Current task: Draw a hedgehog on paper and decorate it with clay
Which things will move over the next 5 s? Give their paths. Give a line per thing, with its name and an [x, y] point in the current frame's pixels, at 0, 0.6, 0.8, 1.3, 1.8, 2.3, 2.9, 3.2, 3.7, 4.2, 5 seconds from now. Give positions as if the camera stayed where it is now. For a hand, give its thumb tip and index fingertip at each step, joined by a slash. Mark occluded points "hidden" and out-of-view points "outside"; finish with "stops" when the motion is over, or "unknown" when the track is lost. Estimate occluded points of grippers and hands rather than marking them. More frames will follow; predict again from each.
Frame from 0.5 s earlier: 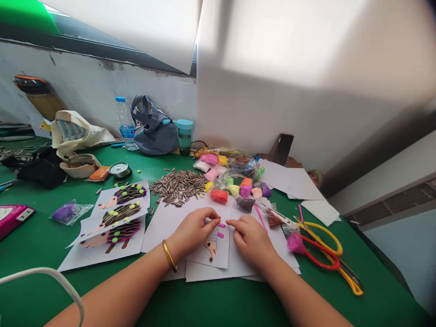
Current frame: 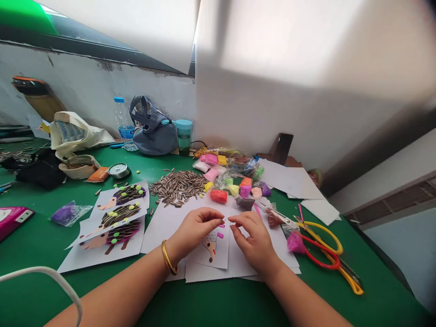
left hand: [224, 221]/[224, 218] [228, 225]/[226, 229] [227, 221]/[226, 229] [229, 224]/[227, 232] [227, 222]/[227, 231] [229, 224]/[228, 234] [231, 228]/[229, 234] [230, 227]/[226, 234] [229, 226]/[228, 234] [215, 210]/[214, 216] [214, 214]/[212, 220]
right hand: [234, 226]/[228, 220] [230, 228]/[227, 225] [233, 228]/[225, 222] [231, 229]/[226, 225] [235, 229]/[226, 223] [230, 230]/[225, 224] [232, 229]/[230, 231] [232, 229]/[230, 233] [231, 230]/[228, 230] [230, 230]/[229, 233] [232, 239]/[222, 236]

